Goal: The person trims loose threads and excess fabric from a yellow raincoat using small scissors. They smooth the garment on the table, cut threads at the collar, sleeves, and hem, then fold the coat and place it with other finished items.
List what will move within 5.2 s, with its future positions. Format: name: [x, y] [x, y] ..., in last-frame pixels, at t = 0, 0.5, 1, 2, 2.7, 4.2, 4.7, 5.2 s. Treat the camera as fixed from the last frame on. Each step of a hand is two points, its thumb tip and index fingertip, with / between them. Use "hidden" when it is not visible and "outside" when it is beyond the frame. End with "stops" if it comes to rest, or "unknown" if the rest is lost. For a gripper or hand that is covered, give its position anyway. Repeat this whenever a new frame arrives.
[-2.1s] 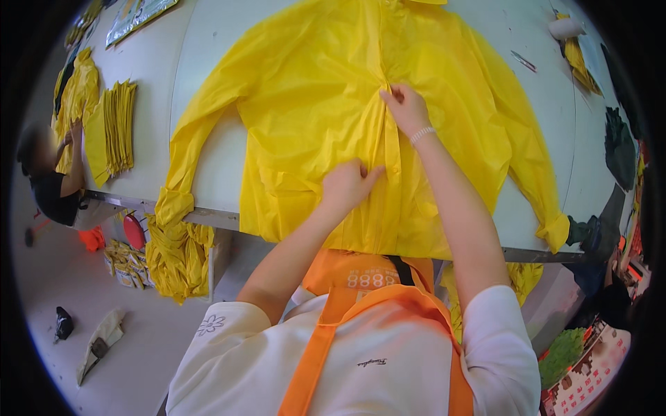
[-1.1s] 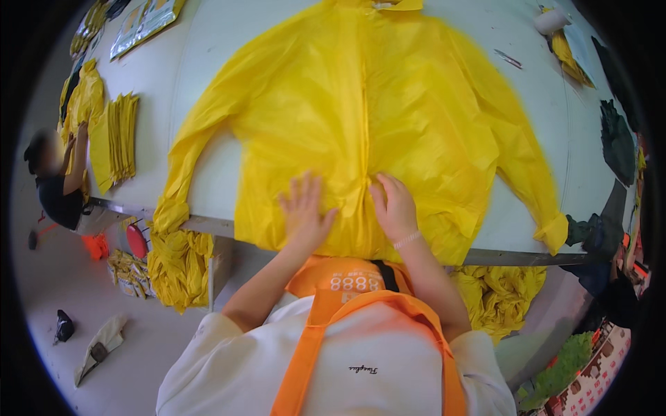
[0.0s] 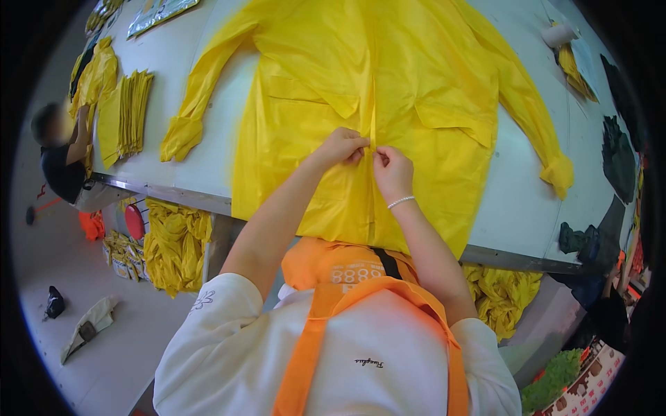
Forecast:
yellow raincoat: [375, 75] [366, 80] [360, 88] [366, 76] [368, 94] [358, 83] [361, 90] [358, 90]
small metal thread scissors: hidden hidden hidden hidden [526, 74] [353, 102] [346, 138] [341, 133]
left hand: [370, 139]/[360, 152] [353, 164]/[349, 146] [361, 203]/[344, 201] [361, 172]/[354, 154] [351, 197]/[344, 171] [344, 140]/[338, 130] [337, 126]/[330, 126] [339, 123]/[335, 125]
right hand: [375, 154]/[378, 151] [371, 148]/[377, 149] [371, 202]/[382, 208] [343, 223]/[350, 224] [527, 85]/[529, 81] [351, 104]/[350, 111] [346, 146]/[356, 139] [348, 141]/[353, 136]

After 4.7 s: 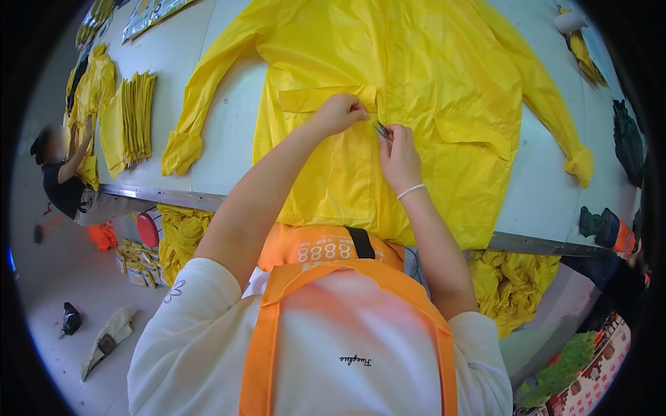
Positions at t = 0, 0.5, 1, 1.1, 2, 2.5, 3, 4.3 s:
yellow raincoat: [389, 78] [387, 79] [387, 86] [387, 86] [387, 81] [387, 79] [390, 85] [400, 86]
small metal thread scissors: [383, 130] [378, 126] [447, 164] [406, 138] [393, 123] [381, 120] [461, 139] [449, 117]
left hand: [366, 117]/[358, 116] [369, 113]/[364, 115] [295, 215]/[285, 214] [325, 169]/[318, 164] [359, 117]/[359, 113] [363, 107]/[361, 103] [316, 211]/[311, 202] [437, 115]/[434, 112]
right hand: [380, 137]/[389, 129] [381, 132]/[386, 127] [431, 156]/[432, 155] [397, 138]/[395, 140] [382, 125]/[384, 126] [381, 127]/[389, 122] [458, 144]/[463, 135] [457, 125]/[457, 122]

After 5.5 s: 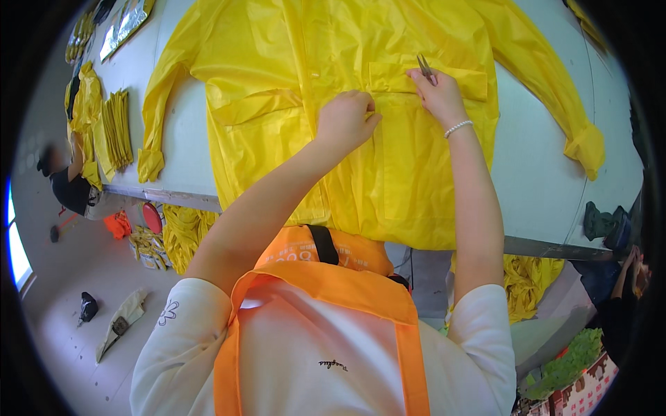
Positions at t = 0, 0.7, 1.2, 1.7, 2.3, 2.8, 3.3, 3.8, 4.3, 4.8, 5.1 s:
yellow raincoat: [325, 71] [324, 71] [325, 71] [334, 68] [337, 66] [341, 70] [340, 69] [335, 68] [335, 66] [325, 77] [319, 64]
small metal thread scissors: [426, 70] [397, 107] [393, 107] [473, 104] [500, 101] [486, 124] [482, 124] [483, 124] [485, 122] [403, 165] [269, 165]
left hand: [377, 116]/[367, 111] [378, 105]/[376, 99] [374, 101]/[376, 95] [356, 164]/[345, 162] [471, 117]/[473, 110] [472, 108]/[467, 103] [471, 106]/[466, 101] [470, 105]/[466, 102] [471, 105]/[467, 101] [193, 213]/[189, 216] [162, 157]/[157, 152]
right hand: [410, 73]/[409, 79] [400, 115]/[406, 107] [398, 115]/[404, 110] [463, 106]/[468, 96] [491, 103]/[488, 98] [486, 132]/[493, 127] [482, 131]/[488, 126] [481, 129]/[485, 124] [483, 128]/[488, 122] [388, 161]/[391, 158] [260, 166]/[260, 155]

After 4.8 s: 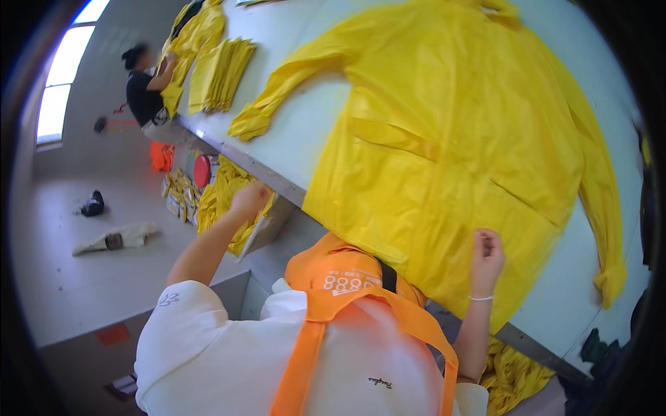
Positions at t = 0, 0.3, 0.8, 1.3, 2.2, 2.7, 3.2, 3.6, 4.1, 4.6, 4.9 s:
yellow raincoat: [458, 146] [456, 132] [477, 146] [466, 162] [461, 142] [456, 139] [450, 132] [445, 128] [439, 122] [431, 115] [429, 112]
small metal thread scissors: [485, 243] [382, 194] [353, 169] [358, 179] [379, 94] [374, 99] [374, 96] [377, 95] [381, 90] [379, 87] [388, 92]
left hand: [271, 195]/[263, 195] [267, 128]/[264, 121] [351, 45]/[341, 31] [386, 84]/[391, 81] [380, 84]/[380, 85] [380, 82]/[378, 84] [379, 82]/[379, 85] [381, 82]/[378, 85] [382, 81]/[380, 83] [382, 81]/[379, 84] [371, 78]/[368, 79]
right hand: [476, 236]/[478, 234] [373, 190]/[377, 181] [354, 170]/[357, 160] [349, 167]/[356, 167] [374, 94]/[384, 97] [369, 101]/[379, 101] [370, 99]/[379, 97] [373, 95]/[381, 97] [376, 89]/[386, 94] [376, 87]/[385, 93] [381, 91]/[390, 95]

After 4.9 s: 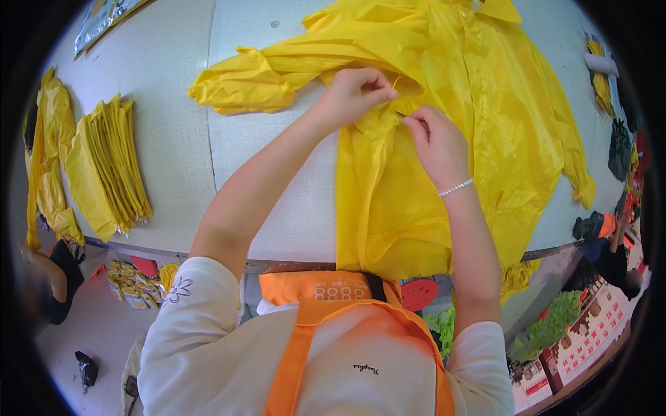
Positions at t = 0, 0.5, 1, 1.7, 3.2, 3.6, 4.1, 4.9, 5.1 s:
yellow raincoat: [464, 135] [464, 135] [465, 141] [461, 147] [443, 279] [444, 280] [437, 284] [435, 282] [429, 287]
small metal thread scissors: [418, 122] [414, 125] [394, 116] hidden [404, 326] [369, 323] [371, 322] [386, 316] [368, 327]
left hand: [392, 104]/[384, 104] [300, 247]/[294, 238] [377, 140]/[379, 122] [253, 87]/[231, 72] [330, 305]/[335, 301] [336, 312]/[340, 304] [321, 314]/[329, 303] [326, 315]/[323, 306] [317, 316]/[316, 307]
right hand: [409, 122]/[419, 124] [396, 128]/[408, 124] [397, 120]/[403, 120] [434, 276]/[436, 271] [371, 314]/[377, 312] [367, 312]/[361, 322] [344, 312]/[348, 312] [363, 308]/[374, 305] [356, 331]/[369, 321]

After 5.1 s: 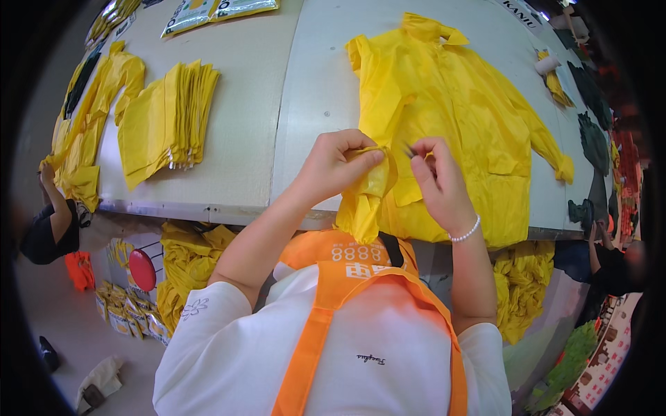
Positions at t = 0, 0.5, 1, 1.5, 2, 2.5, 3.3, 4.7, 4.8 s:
yellow raincoat: [447, 127] [448, 128] [448, 129] [449, 130] [448, 128] [450, 122] [449, 122] [464, 120] [465, 121]
small metal thread scissors: [418, 157] [404, 164] [413, 160] [420, 157] [407, 141] [402, 156] [414, 161] [447, 162] [446, 162]
left hand: [377, 157]/[374, 159] [382, 168]/[377, 165] [383, 168]/[378, 167] [380, 168]/[379, 166] [380, 156]/[378, 155] [382, 158]/[381, 156] [379, 141]/[379, 142] [392, 168]/[394, 140] [389, 166]/[391, 139]
right hand: [410, 162]/[417, 154] [400, 169]/[411, 161] [404, 168]/[409, 161] [401, 161]/[404, 163] [398, 141]/[405, 136] [397, 162]/[405, 154] [392, 170]/[401, 140] [422, 175]/[408, 160] [428, 181]/[412, 166]

